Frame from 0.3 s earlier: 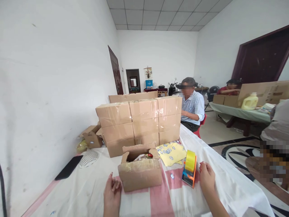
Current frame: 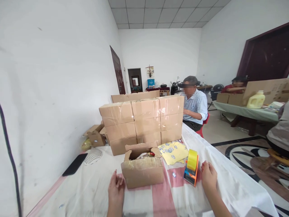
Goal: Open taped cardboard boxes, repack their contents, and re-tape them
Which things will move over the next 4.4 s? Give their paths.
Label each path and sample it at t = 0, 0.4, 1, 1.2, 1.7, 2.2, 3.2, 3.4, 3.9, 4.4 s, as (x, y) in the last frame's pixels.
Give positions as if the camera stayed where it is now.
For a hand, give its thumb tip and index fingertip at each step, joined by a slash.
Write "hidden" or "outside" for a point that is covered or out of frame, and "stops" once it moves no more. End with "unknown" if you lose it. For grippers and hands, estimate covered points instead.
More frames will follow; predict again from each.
left hand: (117, 171)/(117, 175) (117, 172)/(117, 173) (117, 173)/(118, 173) (117, 173)/(118, 173) (117, 173)/(118, 173) (118, 174)/(119, 172) (120, 173)/(119, 170) (119, 174)/(117, 171) (117, 164)/(104, 157) (128, 159)/(114, 152)
right hand: (204, 161)/(204, 169) (205, 161)/(204, 170) (204, 162)/(203, 168) (204, 162)/(202, 168) (204, 162)/(203, 168) (204, 161)/(204, 168) (204, 162)/(204, 169) (203, 162)/(204, 169) (164, 160)/(161, 151) (153, 153)/(155, 137)

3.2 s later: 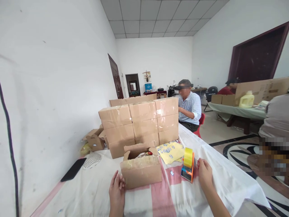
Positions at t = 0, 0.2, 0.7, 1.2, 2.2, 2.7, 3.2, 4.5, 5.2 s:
small taped cardboard box: (141, 168) (141, 168) (141, 168) (140, 166) (142, 165) (143, 165) (143, 159) stops
left hand: (119, 174)/(118, 172) (119, 174)/(116, 172) (117, 163)/(104, 158) (127, 159)/(113, 153) (134, 147)/(128, 142) (139, 135)/(136, 135) (135, 137)/(133, 138) (139, 141)/(138, 142) (144, 144)/(143, 143)
right hand: (198, 159)/(199, 165) (198, 159)/(199, 165) (161, 157)/(158, 149) (151, 153)/(152, 137) (144, 161)/(145, 152) (145, 162)/(145, 153) unknown

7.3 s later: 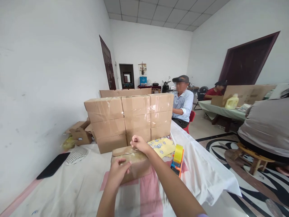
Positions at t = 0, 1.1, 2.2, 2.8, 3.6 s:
right hand: (129, 144)/(133, 142) (134, 133)/(131, 144) (129, 147)/(127, 145) (132, 147)/(127, 144) (129, 147)/(128, 140)

